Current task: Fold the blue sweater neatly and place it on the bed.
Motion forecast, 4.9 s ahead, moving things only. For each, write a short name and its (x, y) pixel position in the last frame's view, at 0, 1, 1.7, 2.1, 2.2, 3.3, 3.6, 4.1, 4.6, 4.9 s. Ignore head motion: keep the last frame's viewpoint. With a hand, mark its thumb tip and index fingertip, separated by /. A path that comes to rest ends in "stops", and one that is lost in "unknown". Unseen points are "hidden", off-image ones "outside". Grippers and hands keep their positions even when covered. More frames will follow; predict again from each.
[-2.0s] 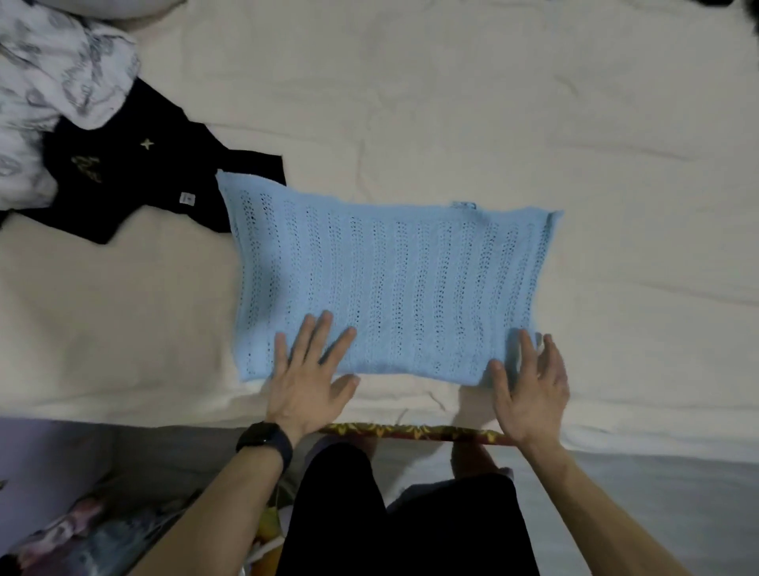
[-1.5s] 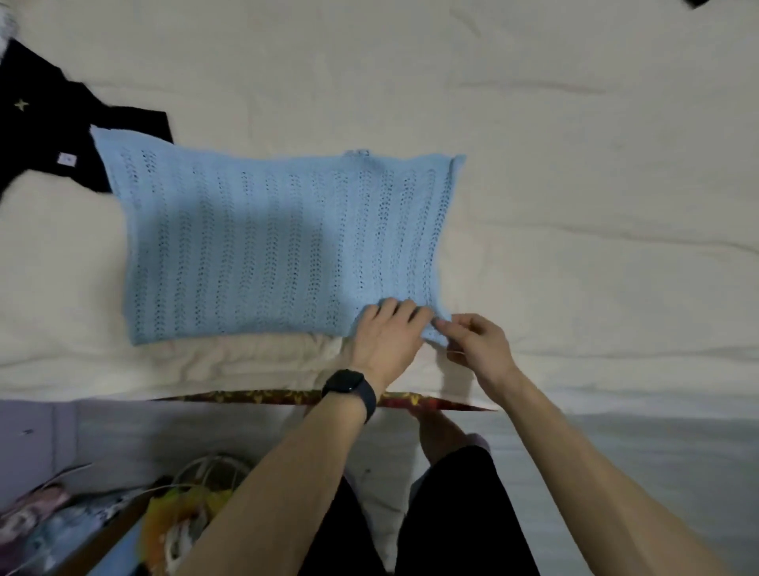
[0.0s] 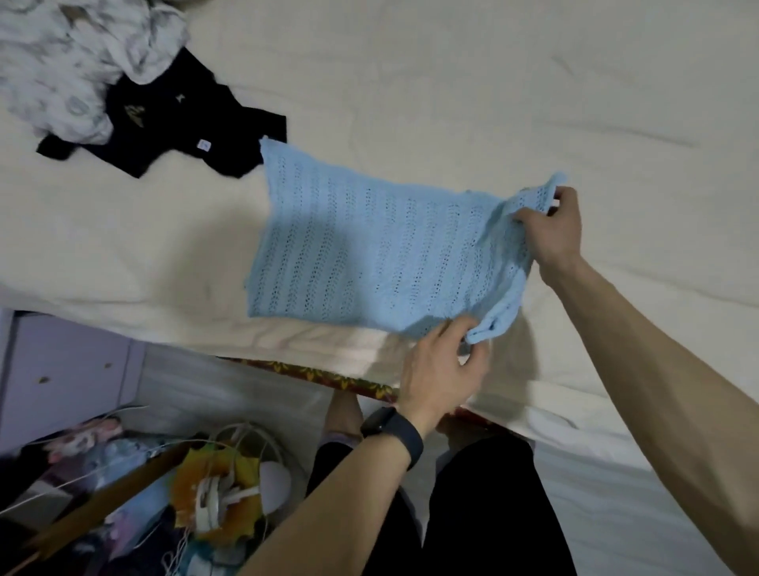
light blue knit sweater: (391, 253) (304, 237) (325, 243) (325, 237) (316, 229) (325, 239) (326, 238) (326, 245) (316, 292) (307, 353)
left hand: (481, 339)/(479, 327) (241, 299)/(238, 309) (304, 173)/(297, 163) (297, 181)/(286, 158) (306, 209)/(295, 175) (379, 246)/(394, 212) (323, 302)/(322, 254) (264, 277)/(252, 285) (240, 324)/(240, 327) (225, 395)/(223, 388)
right hand: (520, 212)/(538, 197) (255, 186)/(269, 172) (386, 183)/(389, 200) (376, 218)/(406, 218) (370, 274)/(396, 264) (358, 332)/(368, 316) (333, 286)/(352, 259) (348, 304)/(364, 313) (348, 364)/(359, 366) (344, 430)/(366, 426)

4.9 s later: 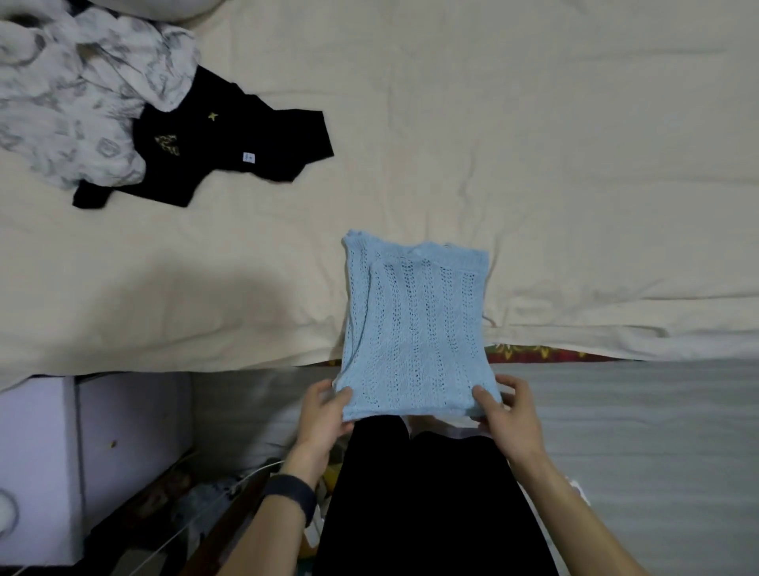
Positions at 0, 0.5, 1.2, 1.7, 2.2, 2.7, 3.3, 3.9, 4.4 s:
light blue knit sweater: (415, 329) (410, 278) (410, 265) (416, 270) (416, 282) (501, 237) hidden hidden outside
left hand: (351, 388)/(344, 383) (351, 259)/(356, 259) (363, 227)/(350, 248) (361, 237)/(356, 246) (347, 240)/(351, 252) (413, 182)/(412, 188) unknown
right hand: (474, 389)/(491, 381) (475, 267)/(475, 255) (467, 243)/(485, 260) (482, 237)/(485, 258) (479, 259)/(481, 268) (609, 209)/(597, 213) unknown

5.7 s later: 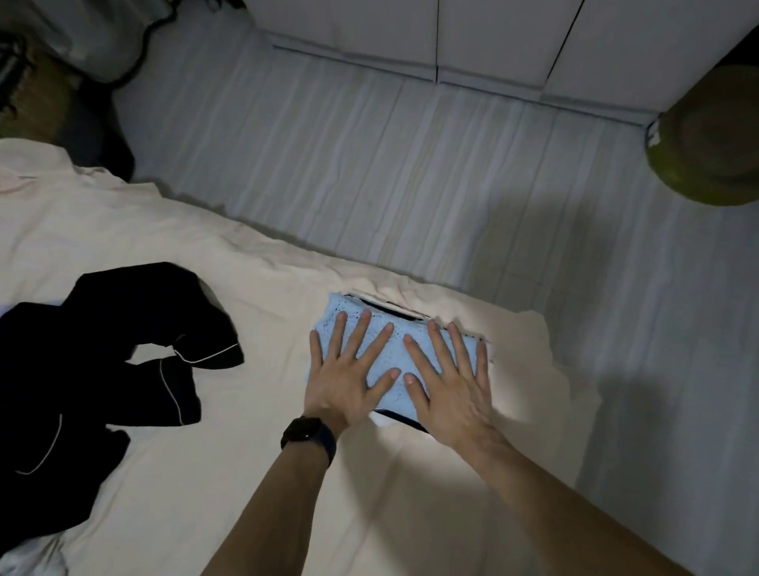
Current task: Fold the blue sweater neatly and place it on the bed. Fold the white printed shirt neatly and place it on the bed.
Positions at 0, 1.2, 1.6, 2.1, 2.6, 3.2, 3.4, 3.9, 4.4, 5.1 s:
light blue knit sweater: (401, 360) (359, 390) stops
left hand: (392, 368)/(383, 324) (285, 544)/(271, 480) unknown
right hand: (412, 373)/(415, 338) (402, 508)/(378, 457) unknown

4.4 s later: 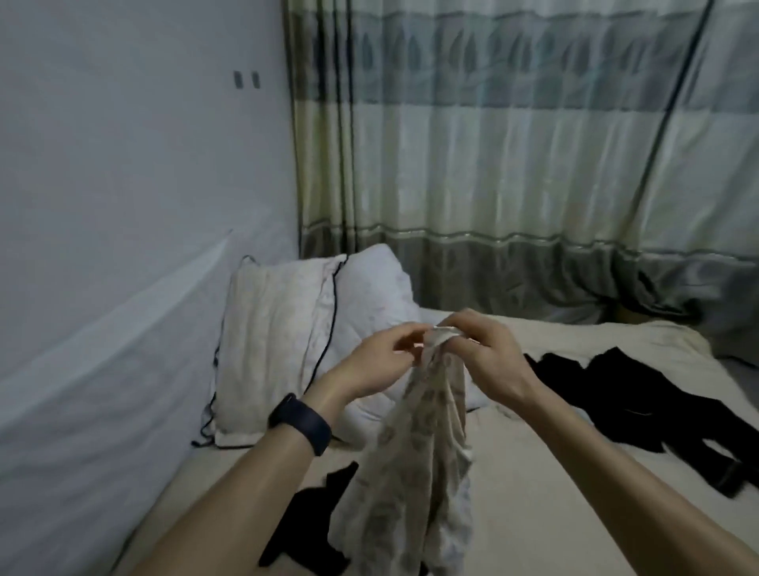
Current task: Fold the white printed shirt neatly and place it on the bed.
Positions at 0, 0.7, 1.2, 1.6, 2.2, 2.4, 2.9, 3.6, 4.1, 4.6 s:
white printed shirt: (415, 469) (699, 476) (596, 404) (528, 392) (511, 447) (531, 484) (531, 420) (471, 511) (500, 443) (491, 428)
left hand: (429, 352)/(439, 334) outside/(744, 294) (632, 248)/(616, 255) (555, 187)/(564, 190) (428, 326)/(443, 326) (561, 360)/(550, 366) (513, 194)/(535, 192) (481, 371)/(477, 360) (514, 287)/(511, 281) (440, 302)/(464, 267)
right hand: (438, 339)/(432, 345) outside outside/(754, 340) (619, 348)/(630, 369) (644, 310)/(652, 348) (594, 289)/(587, 328) (596, 530)/(602, 449) (497, 355)/(492, 357) (536, 451)/(562, 438) (608, 355)/(609, 393)

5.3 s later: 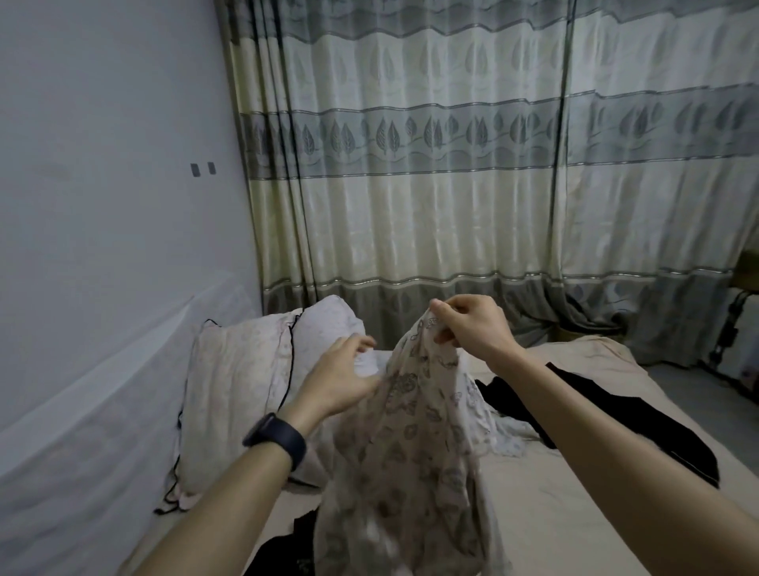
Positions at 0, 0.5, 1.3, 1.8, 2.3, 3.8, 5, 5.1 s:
white printed shirt: (409, 463) (468, 431) (440, 480) (431, 561) outside (372, 571) outside outside
left hand: (382, 375)/(375, 347) (454, 332)/(437, 351) (352, 368)/(348, 392) (349, 481)/(357, 499) (371, 547)/(360, 520) (297, 433)/(268, 449) outside outside
right hand: (432, 298)/(433, 318) (474, 327)/(480, 324) (515, 363)/(515, 386) (518, 460)/(516, 487) (532, 496)/(530, 492) (538, 457)/(530, 487) outside outside

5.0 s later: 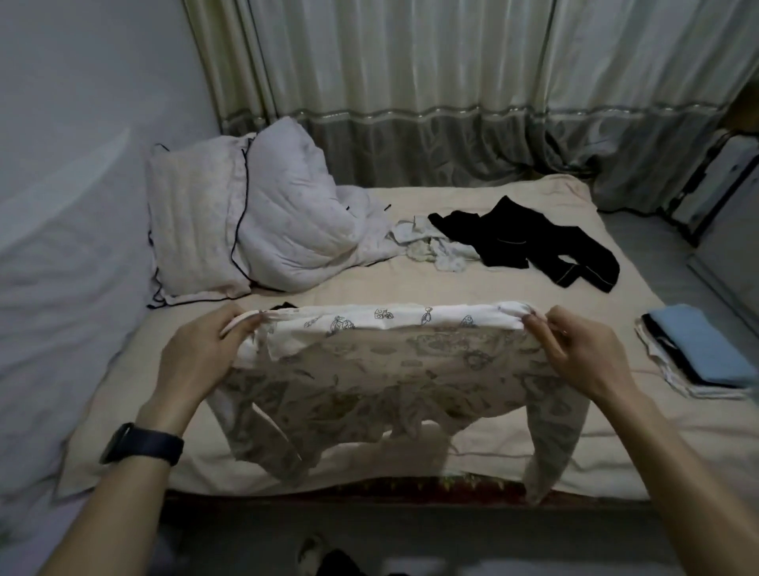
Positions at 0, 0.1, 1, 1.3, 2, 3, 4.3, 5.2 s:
white printed shirt: (391, 380) (388, 397) (386, 353) (385, 362) (393, 378) (388, 373) (488, 319) (493, 319)
left hand: (254, 314)/(250, 325) (253, 329)/(240, 342) (355, 296)/(347, 285) (343, 394)/(325, 396) (313, 446)/(308, 457) (440, 383)/(440, 366) (526, 330)/(522, 327) (561, 305)/(559, 304)
right hand: (530, 319)/(553, 342) (526, 328)/(558, 357) (429, 301)/(440, 294) (437, 407)/(459, 418) (479, 463)/(479, 470) (495, 405)/(502, 412) (583, 352)/(590, 359) (573, 337)/(580, 337)

